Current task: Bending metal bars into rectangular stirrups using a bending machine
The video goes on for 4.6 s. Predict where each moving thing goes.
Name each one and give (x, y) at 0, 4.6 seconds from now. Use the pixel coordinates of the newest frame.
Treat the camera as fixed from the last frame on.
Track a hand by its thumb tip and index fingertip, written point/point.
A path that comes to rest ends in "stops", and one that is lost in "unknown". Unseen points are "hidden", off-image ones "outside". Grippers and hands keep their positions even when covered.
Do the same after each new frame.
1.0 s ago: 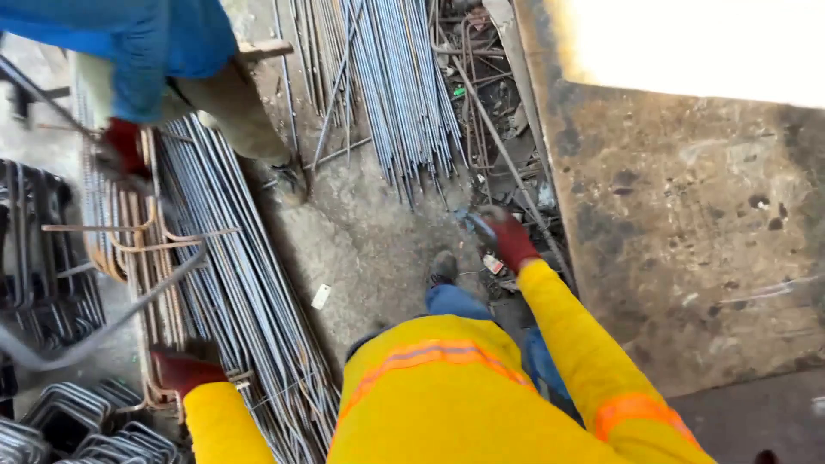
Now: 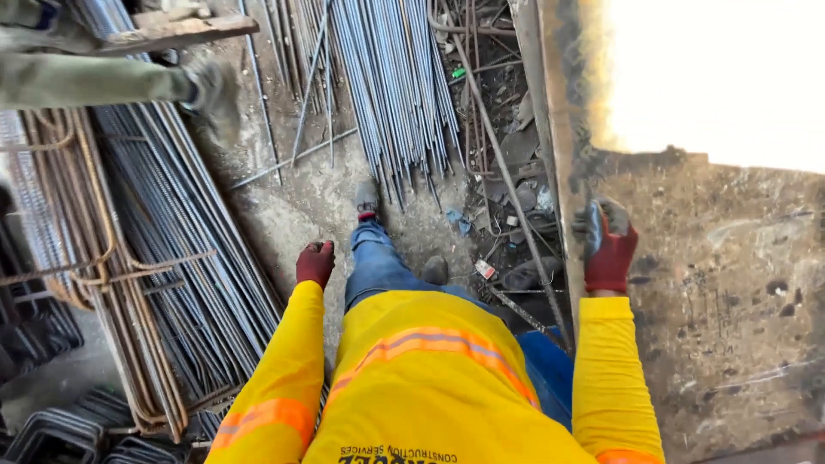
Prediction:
left hand: (329, 245)/(327, 249) (380, 103)/(380, 115)
right hand: (592, 204)/(593, 202) (528, 21)/(550, 8)

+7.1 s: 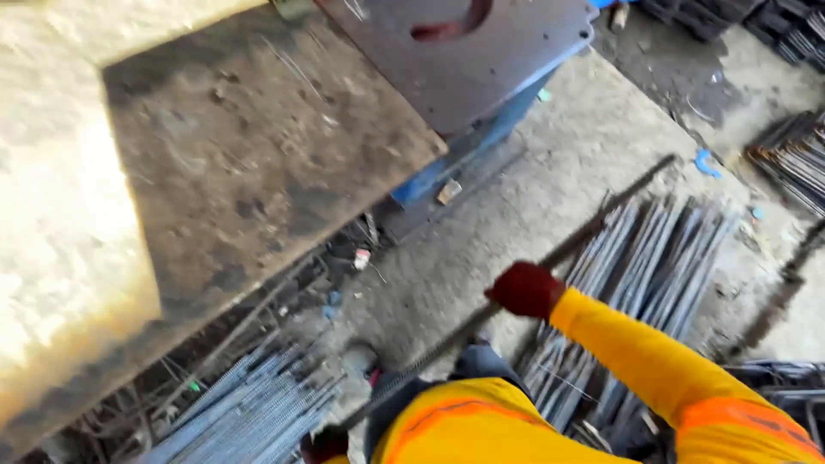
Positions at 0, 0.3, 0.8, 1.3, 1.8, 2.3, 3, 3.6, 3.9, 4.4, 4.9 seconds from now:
bundle of straight steel rebars: (419, 365) (459, 353) (519, 324) (532, 226) (546, 100) (546, 30) (570, 12) (580, 10) (564, 12) (560, 7) (564, 2)
right hand: (505, 301)/(499, 302) (585, 265)/(575, 264) (660, 283)/(663, 251) (689, 213)/(692, 209) (659, 66)/(660, 63) outside outside outside outside outside outside

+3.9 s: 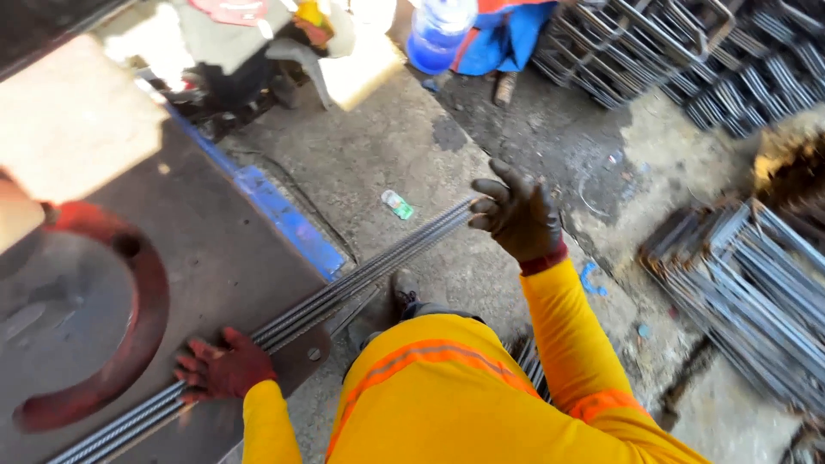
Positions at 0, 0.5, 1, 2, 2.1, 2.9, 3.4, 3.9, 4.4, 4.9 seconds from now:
bundle of straight steel rebars: (264, 342) (241, 359) (243, 357) (239, 361) (238, 362) (241, 360) (240, 360) (301, 321) (334, 300) (320, 303)
left hand: (225, 331)/(190, 343) (225, 332)/(190, 342) (224, 335)/(190, 343) (223, 333)/(191, 343) (224, 334)/(191, 342) (222, 334)/(193, 343) (224, 334)/(190, 344) (243, 352)/(226, 350) (360, 299)/(373, 302) (353, 281)/(371, 278)
right hand: (543, 189)/(491, 166) (471, 200)/(469, 191) (399, 256)/(402, 226) (396, 257)/(404, 225) (396, 257)/(404, 226) (396, 256)/(404, 226) (397, 257)/(403, 225) (546, 141)/(546, 139) (501, 145)/(483, 169) (468, 164)/(446, 188)

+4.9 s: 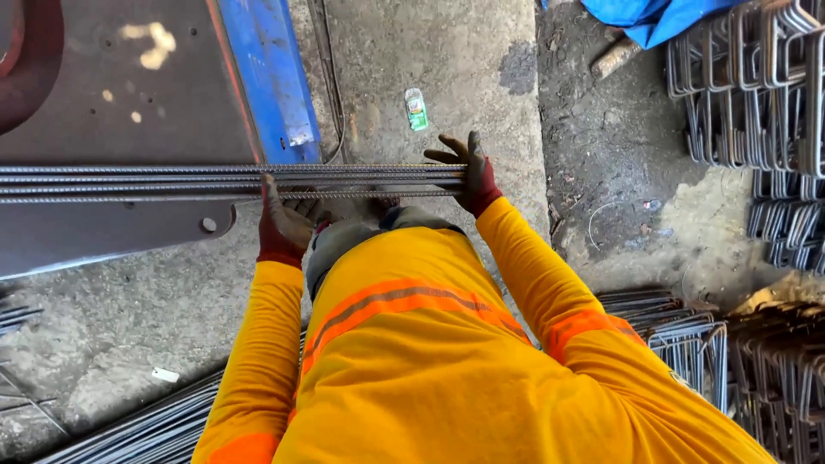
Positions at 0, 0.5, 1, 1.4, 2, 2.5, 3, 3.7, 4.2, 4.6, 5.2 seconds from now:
bundle of straight steel rebars: (213, 183) (185, 189) (182, 188) (182, 196) (167, 189) (164, 188) (165, 184) (165, 183) (161, 195) (166, 184) (159, 188)
left hand: (262, 182)/(294, 188) (267, 176)/(281, 167) (250, 171)/(285, 162) (233, 190)/(274, 191) (273, 207)/(275, 194) (271, 212)/(272, 199) (265, 213)/(276, 209) (264, 219)/(275, 213) (261, 216)/(274, 204) (258, 215)/(277, 210) (275, 194)/(290, 206)
right hand: (478, 134)/(443, 141) (430, 149)/(435, 140) (390, 188)/(402, 191) (390, 189)/(392, 188) (353, 192)/(357, 188) (358, 184)/(360, 184) (368, 179)/(371, 175) (382, 177)/(387, 168) (364, 200)/(365, 194) (377, 170)/(381, 165) (364, 203)/(363, 201)

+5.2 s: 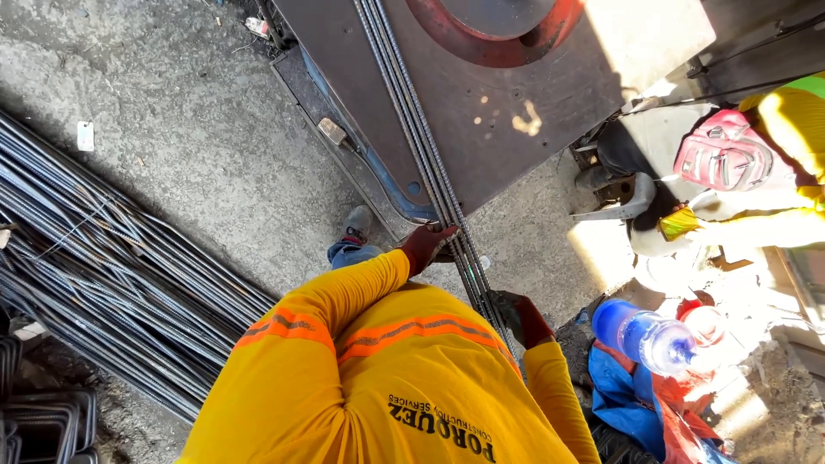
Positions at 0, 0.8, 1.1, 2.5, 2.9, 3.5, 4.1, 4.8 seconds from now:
bundle of straight steel rebars: (423, 142) (410, 125) (406, 112) (406, 45) (431, 28) (576, 24) (557, 50) (554, 54)
left hand: (453, 228)/(444, 240) (463, 231)/(458, 236) (454, 231)/(451, 239) (429, 72)/(417, 89) (476, 73)/(433, 64) (595, 98)/(604, 60) (584, 93)/(584, 93) (520, 118)/(564, 96)
right hand: (495, 305)/(487, 299) (496, 294)/(484, 291) (474, 271)/(462, 278) unknown

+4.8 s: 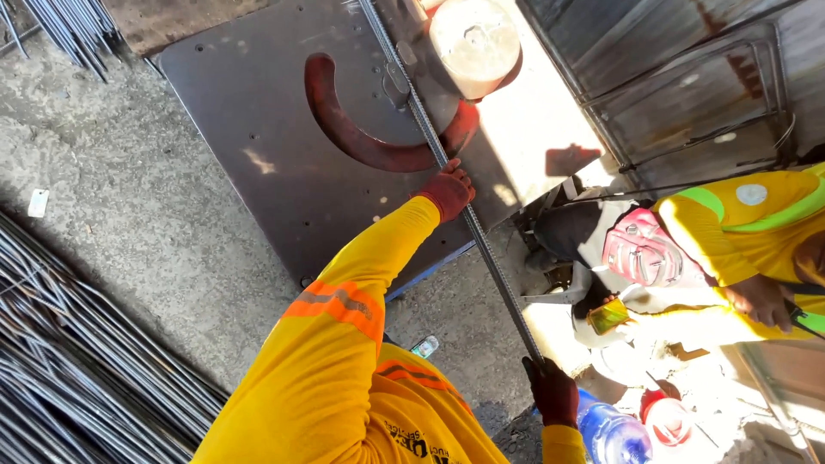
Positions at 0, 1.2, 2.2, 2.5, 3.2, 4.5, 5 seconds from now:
bundle of straight steel rebars: (445, 161) (461, 185) (441, 155) (433, 147) (435, 146) (435, 154) (434, 154)
left hand: (418, 215)/(461, 196) (93, 329)/(90, 344) (167, 317)/(162, 326) (165, 293)/(163, 304) (164, 317)/(154, 327) (169, 304)/(166, 312) (171, 304)/(170, 314)
right hand: (524, 361)/(536, 369) (507, 355)/(530, 359) (529, 360)/(538, 369) (532, 371)/(538, 364) (533, 372)/(536, 372) (518, 361)/(531, 367) (516, 361)/(530, 367)

